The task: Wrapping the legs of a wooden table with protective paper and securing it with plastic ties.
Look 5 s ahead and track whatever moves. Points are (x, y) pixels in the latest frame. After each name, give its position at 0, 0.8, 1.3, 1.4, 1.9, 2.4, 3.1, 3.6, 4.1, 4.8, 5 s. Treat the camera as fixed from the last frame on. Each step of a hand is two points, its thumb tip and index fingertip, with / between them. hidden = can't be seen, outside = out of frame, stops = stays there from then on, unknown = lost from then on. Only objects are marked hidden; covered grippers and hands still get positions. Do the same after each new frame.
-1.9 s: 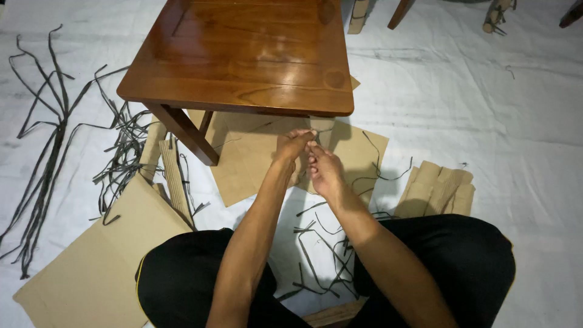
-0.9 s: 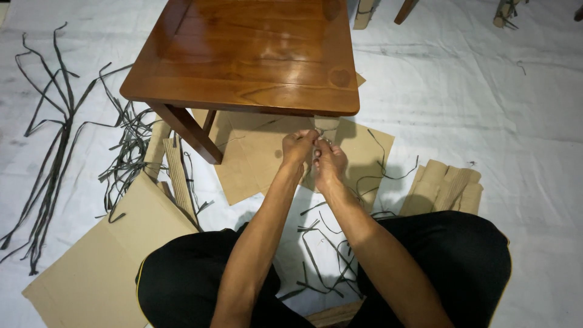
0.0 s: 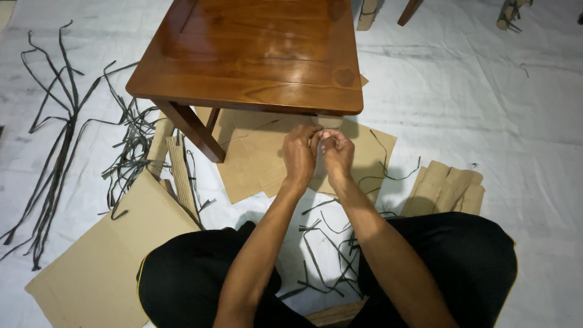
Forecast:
dark plastic tie: hidden hidden hidden hidden (321, 202) (327, 200) (316, 190) (326, 129) (321, 138) (320, 154) (320, 154)
left hand: (321, 135)/(321, 132) (317, 133)/(319, 134) (314, 130)/(314, 126) (314, 128)/(314, 126) (305, 149)/(303, 144) (317, 223)/(311, 212) (311, 199)/(310, 189) (304, 140)/(303, 117) (303, 132)/(301, 139) (312, 150)/(315, 151) (315, 150)/(317, 152)
right hand: (327, 134)/(324, 132) (325, 133)/(324, 133) (330, 130)/(329, 131) (332, 130)/(331, 131) (362, 142)/(363, 143) (350, 199)/(349, 200) (322, 199)/(322, 204) (347, 129)/(342, 122) (344, 137)/(344, 144) (331, 156)/(329, 163) (328, 158)/(328, 165)

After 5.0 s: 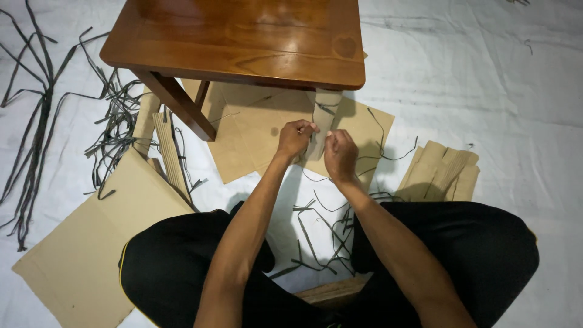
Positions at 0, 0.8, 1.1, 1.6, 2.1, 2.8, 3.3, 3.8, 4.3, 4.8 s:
left hand: (315, 126)/(317, 128) (320, 134)/(320, 132) (323, 126)/(322, 127) (319, 125)/(319, 126) (308, 132)/(311, 134) (321, 133)/(320, 133) (314, 121)/(315, 117) (317, 122)/(313, 122) (322, 126)/(322, 125) (311, 115)/(311, 116)
right hand: (328, 133)/(328, 141) (312, 141)/(309, 148) (331, 134)/(326, 137) (333, 121)/(335, 120) (333, 126)/(331, 119) (324, 126)/(319, 121) (321, 121)/(316, 121) (323, 129)/(320, 127) (324, 127)/(324, 128) (333, 123)/(335, 128)

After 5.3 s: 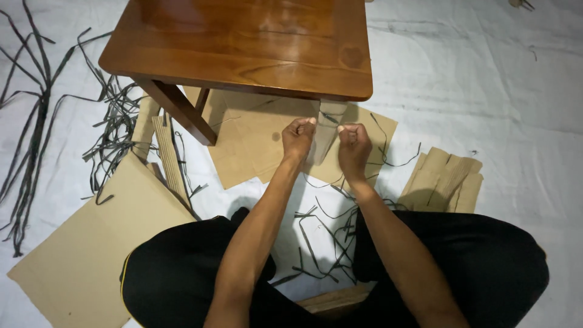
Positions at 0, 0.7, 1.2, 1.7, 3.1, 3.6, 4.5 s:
dark plastic tie: hidden hidden hidden hidden (332, 127) (329, 128) (318, 156)
left hand: (313, 123)/(311, 122) (316, 123)/(312, 120) (301, 172)/(302, 177) (300, 192)/(300, 189) (316, 129)/(316, 129) (306, 135)/(308, 139) (305, 158)/(307, 159)
right hand: (340, 128)/(343, 130) (346, 124)/(347, 122) (355, 186)/(356, 192) (340, 195)/(341, 191) (340, 127)/(342, 134) (347, 144)/(347, 136) (328, 155)/(322, 148)

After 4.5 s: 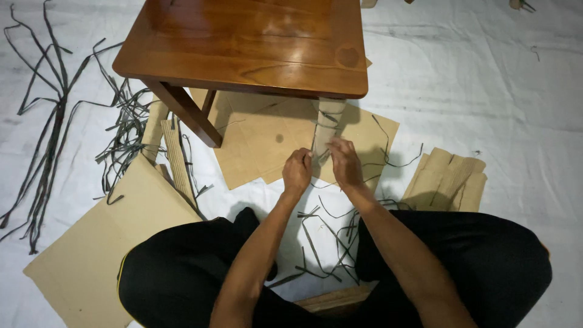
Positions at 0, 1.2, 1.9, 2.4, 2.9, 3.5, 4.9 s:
dark plastic tie: (321, 153) (321, 146) (323, 143) (322, 144) (324, 143) (325, 141) (324, 136)
left hand: (308, 155)/(310, 156) (319, 148)/(317, 152) (323, 143)/(318, 142) (320, 146)/(317, 144) (320, 144)/(321, 143) (323, 143)/(321, 137) (323, 137)/(320, 138)

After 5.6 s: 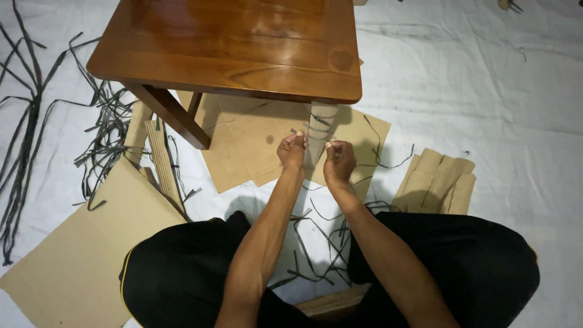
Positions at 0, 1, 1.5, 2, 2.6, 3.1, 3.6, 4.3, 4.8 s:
dark plastic tie: (315, 138) (298, 151) stops
thin black plastic tie: (379, 139) (379, 139) (379, 139) (379, 139) (379, 139) (379, 139) (379, 139) (317, 169) (318, 175)
bunch of dark plastic ties: hidden (375, 209) (375, 209) (360, 209) (313, 210) (311, 204) stops
left hand: (300, 132)/(297, 136) (293, 181)/(289, 183) (286, 236)/(278, 226) (287, 245)/(281, 233) (279, 230)/(273, 223) (282, 232)/(277, 224) (283, 233)/(278, 227) (283, 224)/(277, 219) (284, 205)/(281, 204)
right hand: (329, 143)/(333, 145) (350, 168)/(350, 169) (345, 198)/(347, 201) (327, 207)/(342, 204) (292, 228)/(291, 219) (348, 187)/(351, 182) (366, 179)/(370, 175) (320, 185)/(319, 185) (321, 184)/(319, 184)

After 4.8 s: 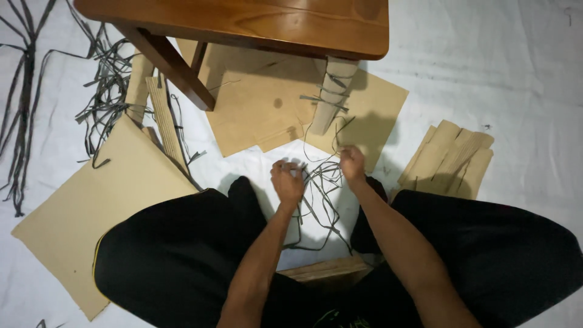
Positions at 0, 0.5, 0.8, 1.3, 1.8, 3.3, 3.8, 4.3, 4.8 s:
dark plastic tie: hidden hidden hidden (325, 174) (315, 178) (321, 102) (323, 105) (316, 113) (313, 126)
bunch of dark plastic ties: (322, 169) (309, 172) (322, 168) stops
left hand: (300, 169)/(296, 168) (295, 156)/(298, 158) (291, 172)/(289, 175) (303, 198)/(300, 189) (313, 178)/(314, 171) (304, 98)/(307, 94) (307, 102)/(312, 102) (297, 116)/(301, 120) (294, 135)/(297, 137)
right hand: (339, 149)/(337, 148) (316, 173)/(314, 174) (359, 164)/(358, 164) (364, 172)/(371, 167) (321, 171)/(318, 169) (340, 99)/(335, 98) (342, 97)/(335, 84) (335, 119)/(331, 118) (326, 132)/(321, 126)

